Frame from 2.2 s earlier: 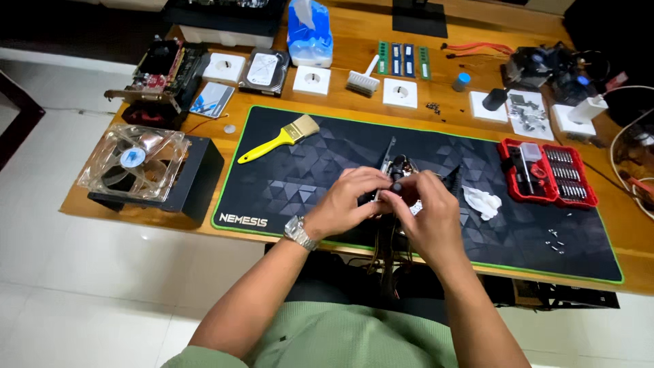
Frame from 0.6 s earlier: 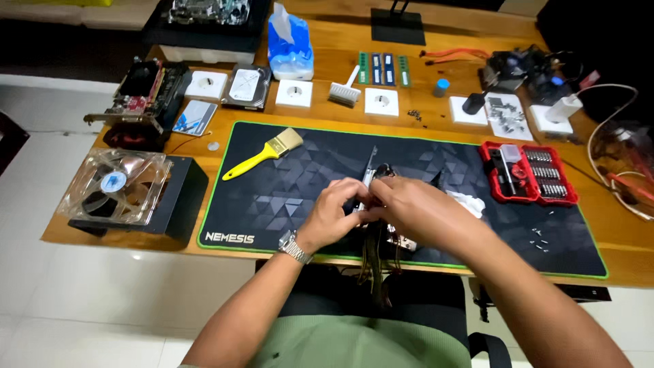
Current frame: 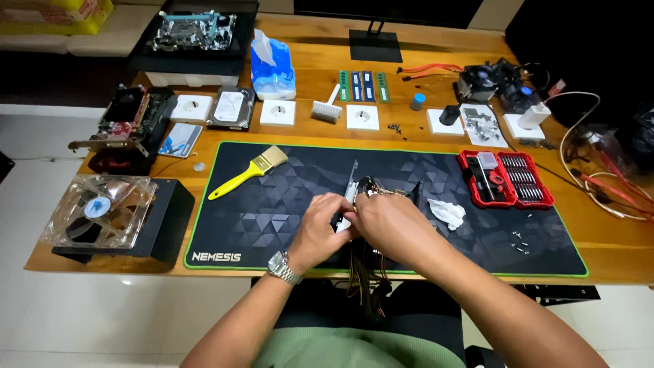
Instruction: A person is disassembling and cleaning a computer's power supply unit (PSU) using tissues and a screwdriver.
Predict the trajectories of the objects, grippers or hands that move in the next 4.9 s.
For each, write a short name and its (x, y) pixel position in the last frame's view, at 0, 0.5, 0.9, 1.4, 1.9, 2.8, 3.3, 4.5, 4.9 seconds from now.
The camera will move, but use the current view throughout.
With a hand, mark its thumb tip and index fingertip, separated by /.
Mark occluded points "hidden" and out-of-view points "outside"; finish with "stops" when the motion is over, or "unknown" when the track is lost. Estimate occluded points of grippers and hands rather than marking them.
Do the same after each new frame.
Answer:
right hand: (358, 216)/(367, 215) (369, 223)/(353, 219) (359, 215)/(371, 209) (356, 216)/(352, 205) (344, 229)/(354, 217) (364, 221)/(352, 215) (350, 218)/(371, 216) (358, 227)/(352, 221) (346, 228)/(360, 216)

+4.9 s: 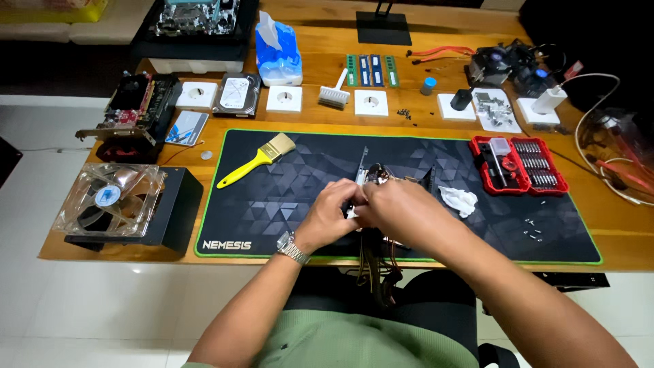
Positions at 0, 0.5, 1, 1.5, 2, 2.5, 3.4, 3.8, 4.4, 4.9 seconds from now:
red and black screwdriver: (363, 202) (358, 202) (356, 200) (359, 206) (361, 205) (363, 202) (362, 210) (363, 212) (410, 209) (494, 206)
left hand: (368, 218)/(360, 209) (369, 220)/(358, 214) (363, 218)/(352, 209) (366, 218)/(357, 216) (364, 217)/(355, 217) (366, 223)/(358, 203) (354, 227)/(354, 222) (352, 229)/(355, 225) (345, 234)/(341, 231) (301, 217)/(300, 215)
right hand: (357, 217)/(371, 205) (353, 222)/(360, 200) (352, 219)/(361, 202) (363, 219)/(359, 217) (364, 215)/(363, 213) (358, 212)/(369, 207) (361, 215)/(361, 209) (361, 216)/(362, 211) (403, 208)/(408, 200) (504, 208)/(518, 197)

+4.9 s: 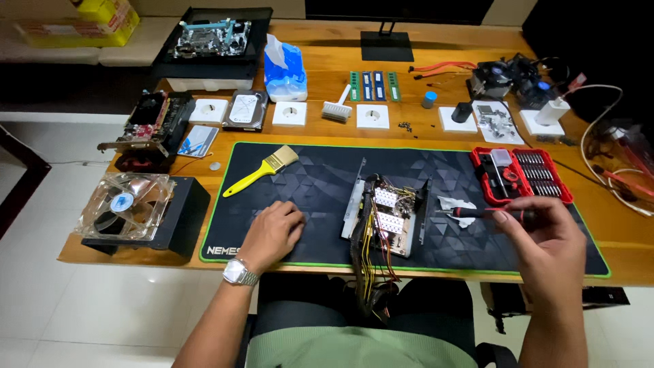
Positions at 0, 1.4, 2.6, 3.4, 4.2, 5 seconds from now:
red and black screwdriver: (488, 214) (421, 224) (420, 221) (421, 221) (411, 226) (408, 229)
left hand: (303, 225)/(302, 222) (407, 238)/(406, 232) (407, 236)/(402, 234) (407, 235)/(404, 234) (414, 244)/(412, 239) (416, 248)/(409, 234)
right hand: (498, 216)/(512, 206) (420, 233)/(416, 218) (416, 231)/(417, 217) (415, 232)/(416, 219) (418, 233)/(414, 238) (425, 234)/(424, 234)

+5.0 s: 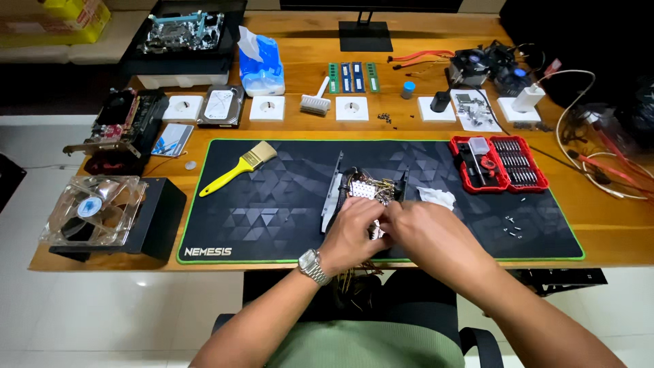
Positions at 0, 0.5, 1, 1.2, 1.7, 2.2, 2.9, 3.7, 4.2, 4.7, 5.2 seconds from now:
red and black screwdriver: (384, 221) (391, 215) (389, 219) (391, 219) (394, 215) (387, 220) (400, 218) (395, 223) (396, 224) (395, 225) (405, 212)
left hand: (393, 239)/(386, 226) (405, 236)/(402, 212) (400, 236)/(392, 230) (403, 233)/(391, 224) (396, 233)/(389, 220) (396, 233)/(392, 226) (401, 235)/(393, 229) (397, 232)/(394, 227) (391, 244)/(387, 231) (384, 248)/(387, 239) (388, 229)/(380, 226)
right hand: (401, 225)/(400, 225) (391, 234)/(401, 219) (403, 228)/(399, 230) (399, 232)/(411, 218) (392, 226)/(415, 213) (398, 233)/(399, 234) (399, 235)/(403, 222) (409, 229)/(409, 229) (394, 231)/(400, 231) (402, 237)/(397, 235) (402, 228)/(396, 208)

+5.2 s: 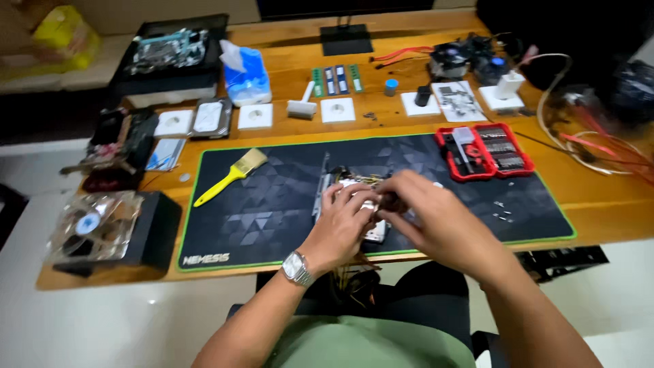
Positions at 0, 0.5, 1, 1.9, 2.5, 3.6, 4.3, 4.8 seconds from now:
open power supply unit with cables: (355, 204) (350, 203) (350, 203) (372, 214) (382, 214) stops
red and black screwdriver: (386, 202) (396, 159) (401, 145) (446, 203) (443, 170) (402, 148) stops
left hand: (377, 222)/(369, 220) (263, 214)/(260, 210) (299, 212)/(297, 208) (328, 184)/(331, 183) (380, 177)/(375, 177) (403, 158)/(399, 154) stops
right hand: (385, 218)/(377, 199) (385, 167)/(392, 149) (419, 125)/(416, 122) (458, 193)/(452, 182) (453, 168)/(461, 150) (406, 150)/(401, 135) (406, 148)/(402, 143) (405, 148)/(401, 144)

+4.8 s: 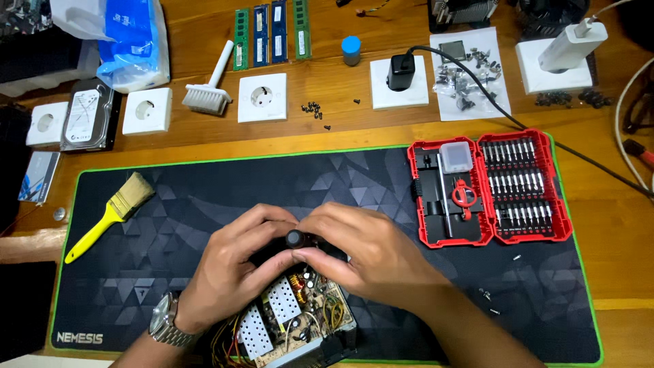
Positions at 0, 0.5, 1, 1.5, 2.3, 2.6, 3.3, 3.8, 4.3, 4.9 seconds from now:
red and black screwdriver: (299, 240) (300, 240) (299, 241) (299, 240) (292, 247) (291, 250) (290, 253) (291, 252) (300, 252) (299, 259)
left hand: (299, 251)/(300, 236) (299, 252)/(301, 237) (299, 253)/(300, 237) (297, 252)/(299, 238) (303, 257)/(302, 240) (301, 269)/(299, 245) (299, 258)/(302, 251) (304, 263)/(294, 246) (312, 267)/(301, 247) (309, 270)/(299, 254)
right hand: (297, 252)/(297, 235) (298, 253)/(296, 237) (298, 254)/(298, 234) (297, 253)/(298, 234) (297, 256)/(279, 243) (284, 271)/(281, 258) (295, 261)/(277, 257) (305, 259)/(274, 248) (327, 251)/(327, 253) (323, 249)/(320, 252)

